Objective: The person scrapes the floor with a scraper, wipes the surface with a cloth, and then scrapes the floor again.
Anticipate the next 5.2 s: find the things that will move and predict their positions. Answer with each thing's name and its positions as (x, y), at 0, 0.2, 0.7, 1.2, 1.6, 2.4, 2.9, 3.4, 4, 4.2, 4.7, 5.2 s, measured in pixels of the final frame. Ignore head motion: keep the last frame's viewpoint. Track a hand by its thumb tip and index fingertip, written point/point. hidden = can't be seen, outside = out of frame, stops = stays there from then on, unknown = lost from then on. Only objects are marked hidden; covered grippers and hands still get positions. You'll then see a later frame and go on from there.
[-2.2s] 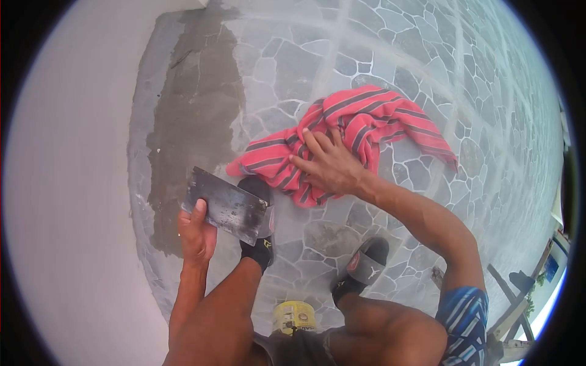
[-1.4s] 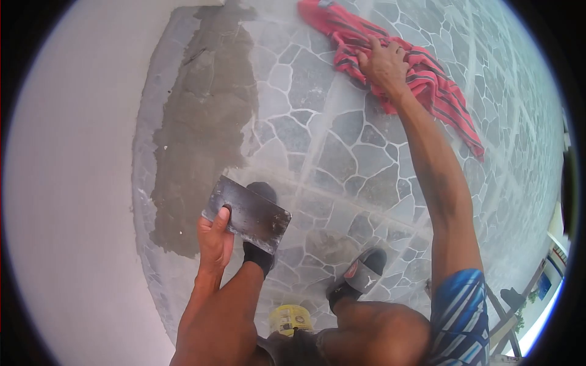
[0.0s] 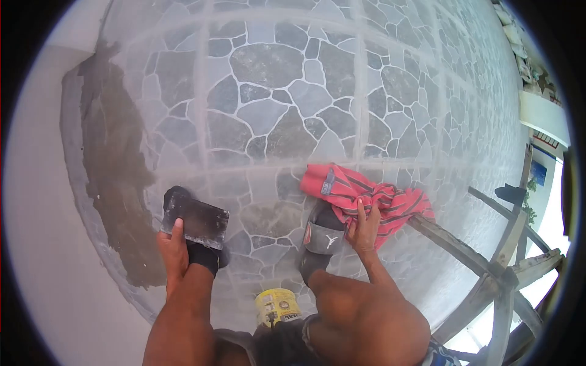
rectangular metal scraper: (195, 219) (198, 217) (192, 215) (184, 216) (188, 217) (186, 219) (88, 310) outside outside outside hidden outside
pink striped cloth: (370, 203) (378, 117) (367, 161) (270, 165) (373, 186) (275, 169) (374, 176) (377, 180) (316, 186) (240, 202) (387, 186) (272, 183)
left hand: (179, 220)/(182, 213) (181, 219)/(184, 213) (174, 215)/(178, 208) (168, 218)/(169, 208) (170, 219)/(172, 210) (168, 219)/(171, 210) (80, 322)/(75, 304) outside outside unknown
right hand: (355, 218)/(362, 197) (362, 119)/(368, 95) (344, 169)/(359, 145) (242, 184)/(242, 158) (338, 177)/(356, 165) (246, 177)/(257, 157) (341, 164)/(361, 153) (330, 169)/(337, 149) (264, 175)/(271, 160) (204, 220)/(195, 203) (351, 164)/(361, 160) (188, 203)/(182, 184)

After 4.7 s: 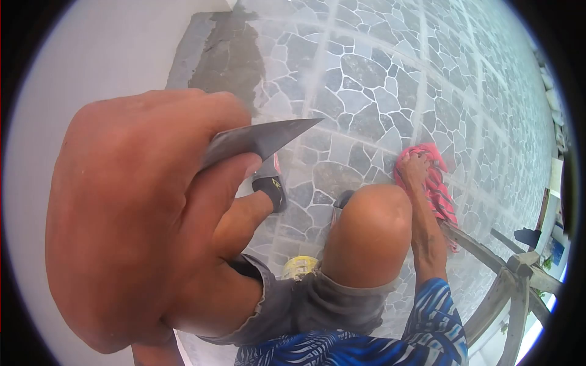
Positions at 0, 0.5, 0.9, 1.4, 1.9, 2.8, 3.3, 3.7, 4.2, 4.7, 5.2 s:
rectangular metal scraper: (258, 139) (317, 152) (350, 160) (396, 149) (415, 170) (380, 161) (418, 174) (381, 174) (374, 165) stops
pink striped cloth: (428, 181) (361, 131) (419, 176) (392, 151) (393, 169) (408, 213) stops
left hand: (266, 241)/(282, 169) (342, 173)/(341, 153) (309, 177)/(307, 163) (334, 186)/(341, 142) (342, 307)/(379, 194) (405, 147)/(371, 123) (408, 176)/(390, 149) (319, 196)/(327, 176) (291, 153)/(294, 151) stops
right hand: (405, 156)/(413, 157) (288, 132)/(288, 118) (391, 156)/(397, 140) (341, 143)/(342, 127) (332, 151)/(334, 138) (410, 179)/(401, 169) (415, 161)/(413, 144) (384, 164)/(385, 166) (382, 154)/(384, 159) (380, 153)/(384, 152) (380, 154)/(382, 153)

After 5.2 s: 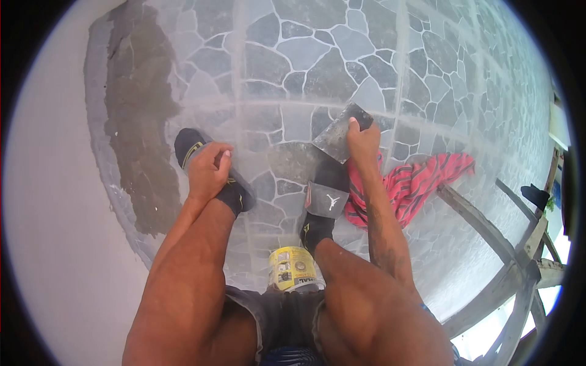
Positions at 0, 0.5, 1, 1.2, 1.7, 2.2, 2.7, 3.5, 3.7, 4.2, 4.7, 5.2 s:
rectangular metal scraper: (342, 134) (340, 128) (339, 134) (339, 133) (339, 130) (337, 136) (308, 132) (304, 129) (303, 128) (303, 134) (304, 119) (306, 129)
right hand: (353, 120)/(357, 115) (351, 115)/(357, 111) (350, 117)/(356, 112) (351, 118)/(357, 115) (350, 117)/(354, 114) (349, 120)/(353, 117) (314, 117)/(324, 112) (310, 114)/(318, 107) (309, 115)/(318, 107) (308, 113)/(317, 106) (307, 105)/(316, 98) (310, 106)/(319, 99)

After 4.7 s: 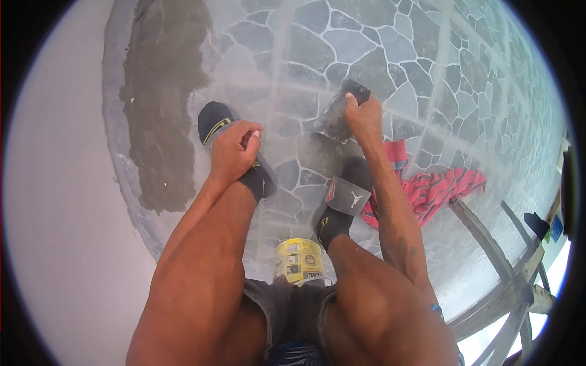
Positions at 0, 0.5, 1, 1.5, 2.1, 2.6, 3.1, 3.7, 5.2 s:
rectangular metal scraper: (341, 112) (342, 122) (329, 115) (328, 115) (330, 117) (332, 102) (335, 121) (322, 105) (295, 150)
left hand: (256, 135)/(260, 132) (256, 133)/(259, 129) (257, 134)/(261, 131) (256, 133)/(260, 131) (256, 132)/(260, 129) (256, 133)/(259, 130) (255, 132)/(259, 129) (255, 133)/(259, 129) (283, 139)/(283, 139)
right hand: (348, 98)/(355, 93) (350, 100)/(357, 95) (337, 99)/(346, 92) (334, 104)/(342, 99) (335, 100)/(342, 94) (336, 89)/(345, 83) (337, 102)/(343, 94) (330, 90)/(338, 86) (298, 139)/(301, 133)

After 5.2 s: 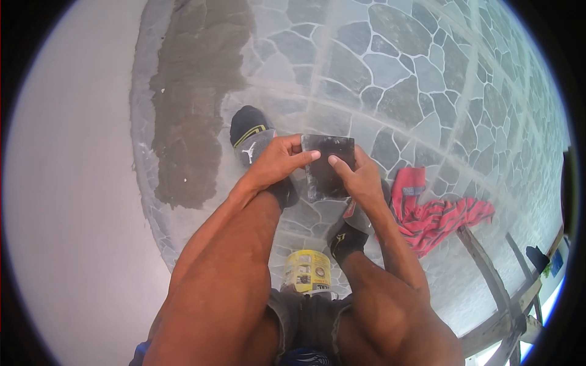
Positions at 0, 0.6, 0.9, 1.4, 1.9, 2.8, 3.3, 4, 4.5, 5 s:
rectangular metal scraper: (328, 167) (323, 162) (323, 161) (324, 158) (321, 156) hidden outside (401, 279) (431, 316) (440, 340)
pink striped cloth: (430, 218) (426, 221) (430, 218) (432, 144) (458, 154) (429, 302) stops
left hand: (318, 155)/(317, 155) (312, 150)/(311, 151) (311, 150)/(311, 151) (312, 147)/(315, 141) (305, 146)/(307, 140) unknown
right hand: (332, 157)/(334, 151) (404, 201)/(415, 186) (418, 198)/(421, 183) (368, 131)/(362, 115) (396, 110)/(404, 92) (444, 236)/(445, 225) unknown

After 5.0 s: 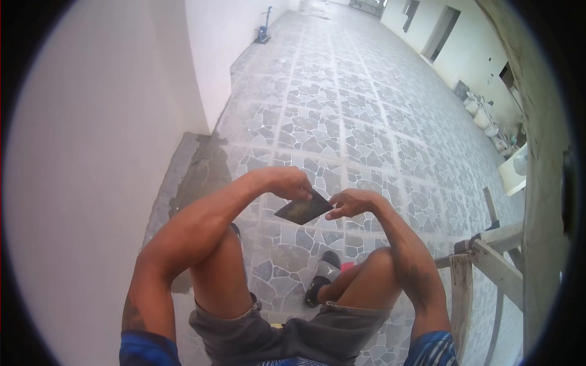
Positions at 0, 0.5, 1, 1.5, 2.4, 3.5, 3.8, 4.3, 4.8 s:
rectangular metal scraper: (304, 207) (307, 198) stops
left hand: (311, 198)/(299, 196) (310, 186)/(296, 189) (306, 182)/(296, 186) stops
right hand: (327, 220)/(329, 205) (325, 216)/(331, 204) (319, 206)/(334, 212) stops

